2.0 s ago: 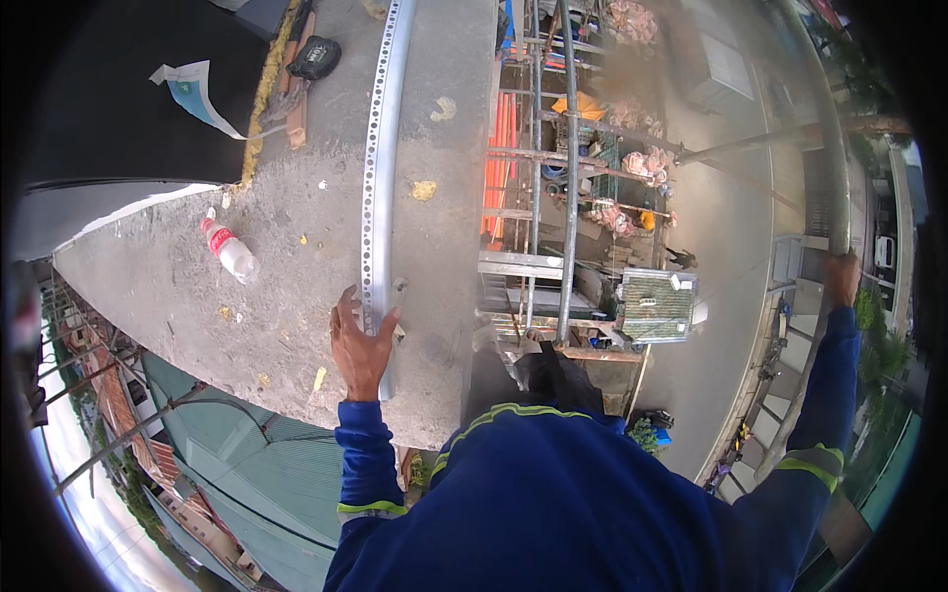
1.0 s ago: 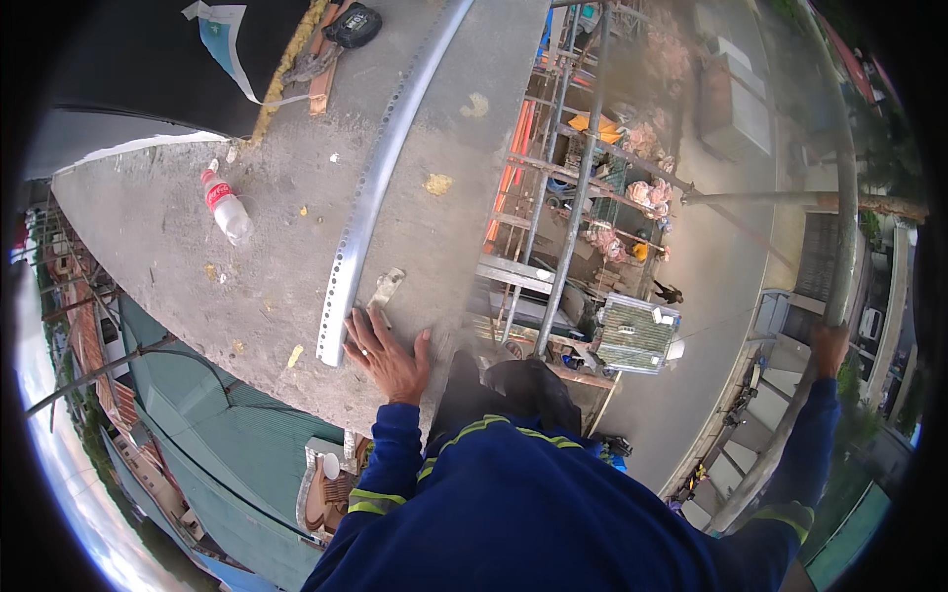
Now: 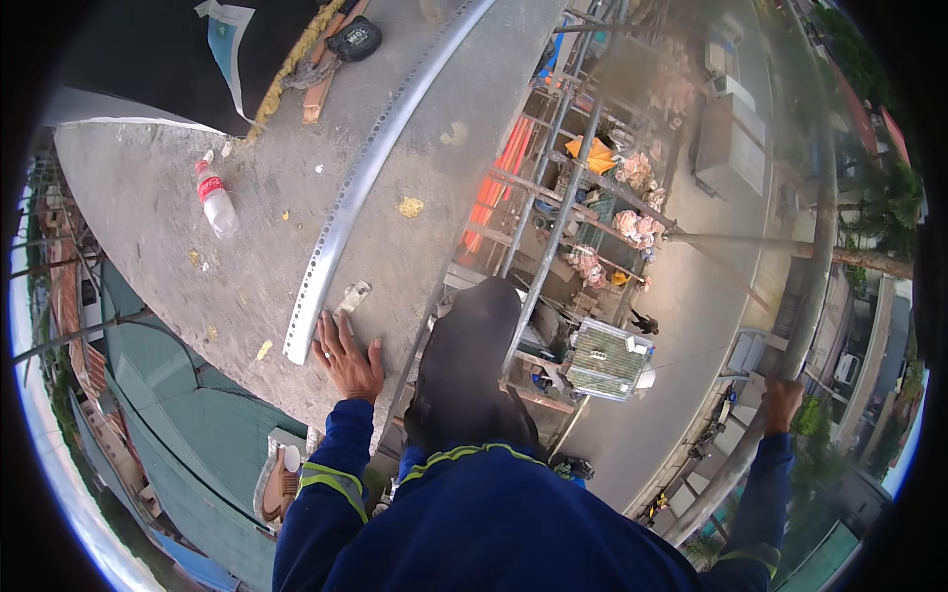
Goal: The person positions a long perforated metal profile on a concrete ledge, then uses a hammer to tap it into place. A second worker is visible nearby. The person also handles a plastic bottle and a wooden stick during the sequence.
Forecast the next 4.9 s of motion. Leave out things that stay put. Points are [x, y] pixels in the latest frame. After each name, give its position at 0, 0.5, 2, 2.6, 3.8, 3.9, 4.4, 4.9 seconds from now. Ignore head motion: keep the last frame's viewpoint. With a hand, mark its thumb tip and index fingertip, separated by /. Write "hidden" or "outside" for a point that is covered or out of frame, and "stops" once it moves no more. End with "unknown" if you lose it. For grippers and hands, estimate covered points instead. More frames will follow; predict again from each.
left hand: [377, 340]/[339, 313] [381, 347]/[342, 321] [286, 448]/[281, 428] unknown
right hand: [774, 377]/[778, 380] [772, 383]/[781, 378] [752, 429]/[770, 428] [739, 446]/[752, 454] [731, 414]/[757, 433] [697, 374]/[722, 391] [477, 17]/[483, 21] [342, 59]/[370, 25]

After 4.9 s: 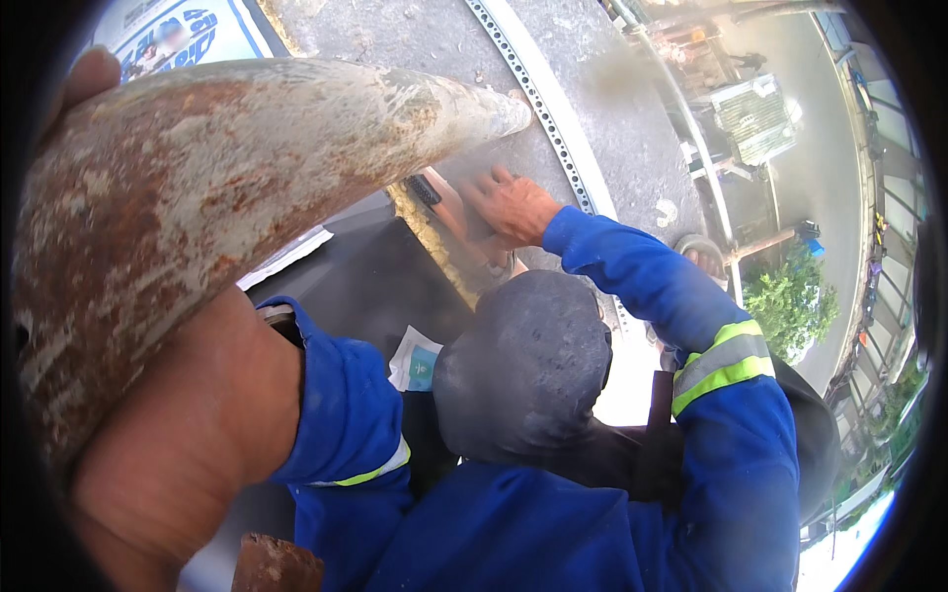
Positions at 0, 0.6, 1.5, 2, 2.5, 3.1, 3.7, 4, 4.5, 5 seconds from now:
long perforated metal profile: [554, 111] [554, 111] [554, 111] [554, 111] [554, 111] [554, 111] [554, 111] [552, 95] [552, 86] [468, 27]
wooden stick: [456, 212] [456, 212] [456, 212] [467, 204] [627, 268] [589, 193] [582, 201] [616, 172] [571, 39] outside
black tape measure: [481, 207] hidden hidden hidden hidden hidden [424, 111] stops
right hand: [491, 231]/[462, 180] [467, 226]/[475, 207] [489, 254]/[500, 235] [456, 223]/[483, 196] [685, 279]/[655, 256] [604, 240]/[620, 221] [599, 239]/[617, 221] [613, 234]/[622, 222] [581, 116]/[581, 99] [482, 19]/[474, 10]

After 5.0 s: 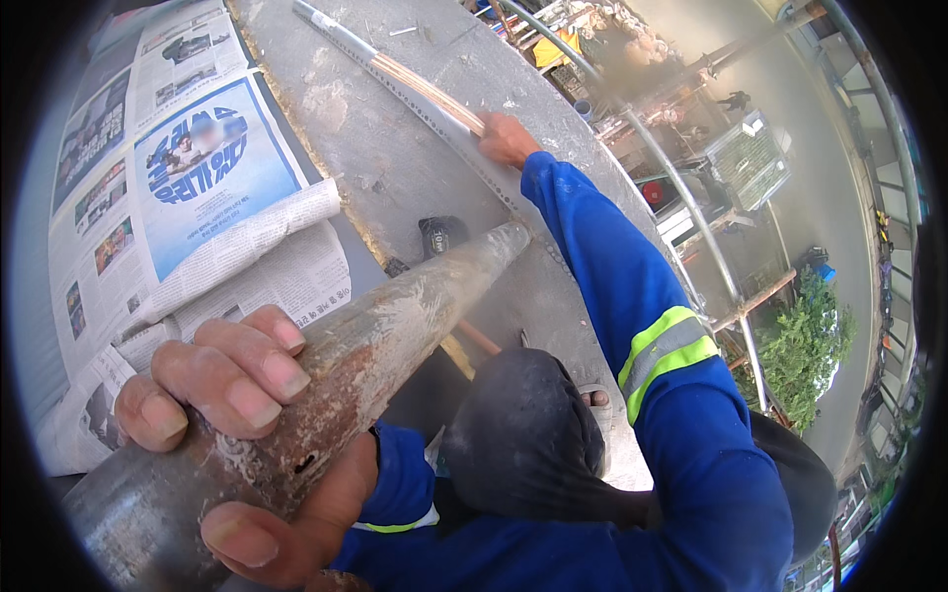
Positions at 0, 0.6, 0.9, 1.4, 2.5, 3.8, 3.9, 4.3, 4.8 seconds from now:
long perforated metal profile: [471, 145] [505, 182] stops
wooden stick: [437, 98] [633, 97] [849, 364] [786, 486] [592, 526] hidden hidden hidden [683, 562]
left hand: [239, 551]/[158, 410] [161, 433]/[136, 339] [153, 360]/[153, 280] [132, 214]/[162, 179] [158, 21]/outside [69, 168]/[99, 134] [72, 156]/[101, 122] [68, 190]/[86, 141] [99, 146]/[133, 133]
right hand: [482, 141]/[474, 131] [646, 145]/[647, 128] [813, 386]/[811, 398] [720, 476]/[718, 477] [518, 442]/[512, 446] [541, 554]/[535, 556] [529, 565]/[522, 568] [537, 586]/[530, 590] [640, 557]/[634, 565]

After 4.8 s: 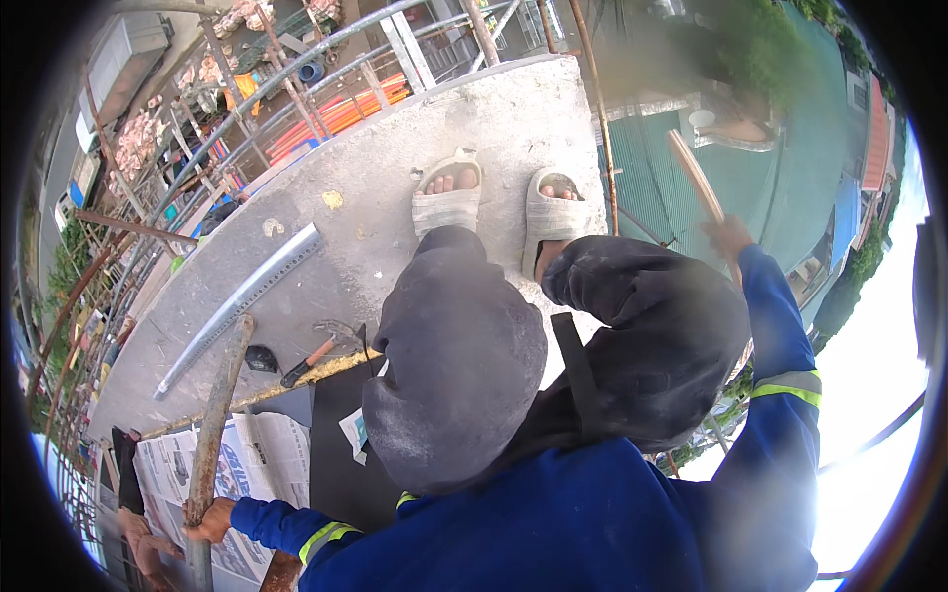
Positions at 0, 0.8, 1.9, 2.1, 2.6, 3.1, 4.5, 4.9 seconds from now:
wooden stick: [708, 200] [630, 47] [626, 55] [635, 53] [662, 61] [676, 57] [579, 107] [578, 131]
plastic bottle with red label: hidden hidden [381, 326] [295, 344] [274, 335] [274, 344] stops
left hand: [181, 525]/[182, 513] [340, 344]/[316, 351] [364, 313]/[352, 308] [268, 342]/[277, 341] [247, 340]/[263, 346] [249, 357]/[256, 370] [588, 124]/[599, 96] [576, 121]/[577, 106]
right hand: [699, 224]/[710, 235] [624, 75]/[628, 73] [625, 82]/[631, 84] [632, 82]/[637, 85] [655, 89]/[660, 93] [660, 81]/[665, 83] [574, 122]/[570, 106] [590, 184]/[588, 169]

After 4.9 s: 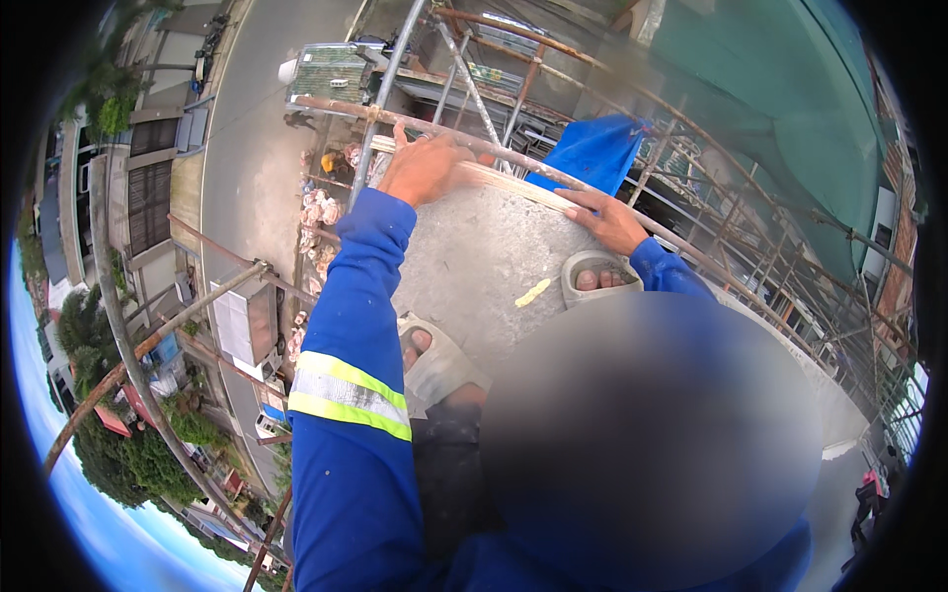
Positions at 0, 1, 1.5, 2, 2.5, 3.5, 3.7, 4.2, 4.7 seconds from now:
long perforated metal profile: [374, 488] [374, 488] [374, 488] [378, 489] [325, 494] [234, 467] [232, 395] [302, 357] [326, 352]
wooden stick: [496, 179] [503, 172] [500, 59] [270, 145] [175, 361] outside outside [329, 41] [343, 73]
left hand: [477, 178]/[471, 158] [445, 167]/[425, 128] [353, 464]/[335, 454] [399, 451]/[381, 445] [326, 451]/[308, 444] [232, 400]/[207, 397] [241, 369]/[219, 353] [321, 345]/[304, 325] [344, 354]/[328, 335]
right hand: [567, 212]/[559, 193] [548, 191]/[545, 172] [587, 94]/[574, 82] [349, 172]/[357, 150] [252, 394]/[249, 370] unknown

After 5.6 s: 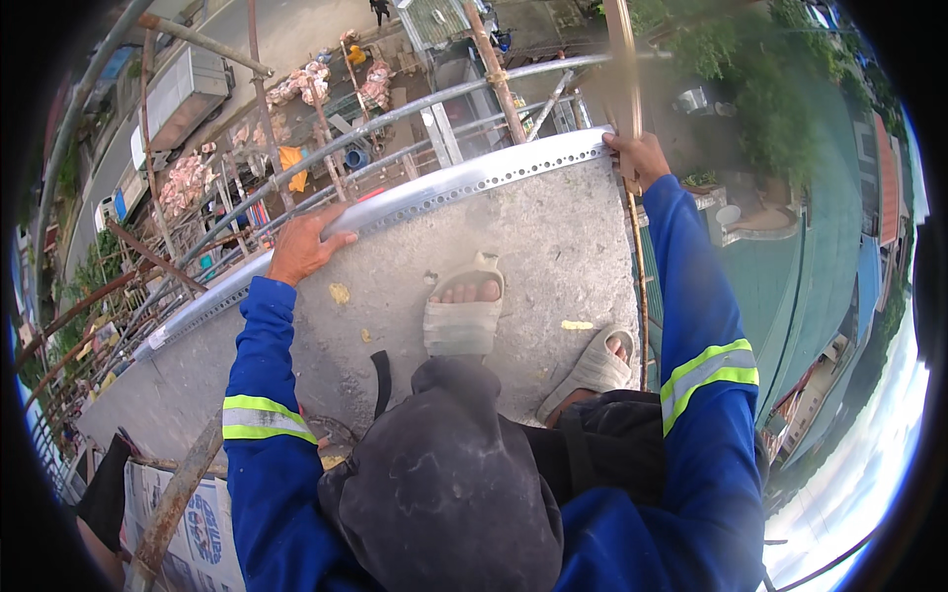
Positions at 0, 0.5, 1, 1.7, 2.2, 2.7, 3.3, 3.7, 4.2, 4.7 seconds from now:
long perforated metal profile: [355, 218] [354, 218] [355, 219] [316, 239] [293, 250] [300, 248] [305, 245] [297, 246] [297, 248] [306, 246]
left hand: [353, 239]/[345, 207] [350, 236]/[345, 202] [347, 240]/[345, 203] [359, 235]/[339, 205] [291, 267]/[272, 252] [290, 267]/[272, 251] [261, 281]/[242, 261] [257, 284]/[235, 266] stops

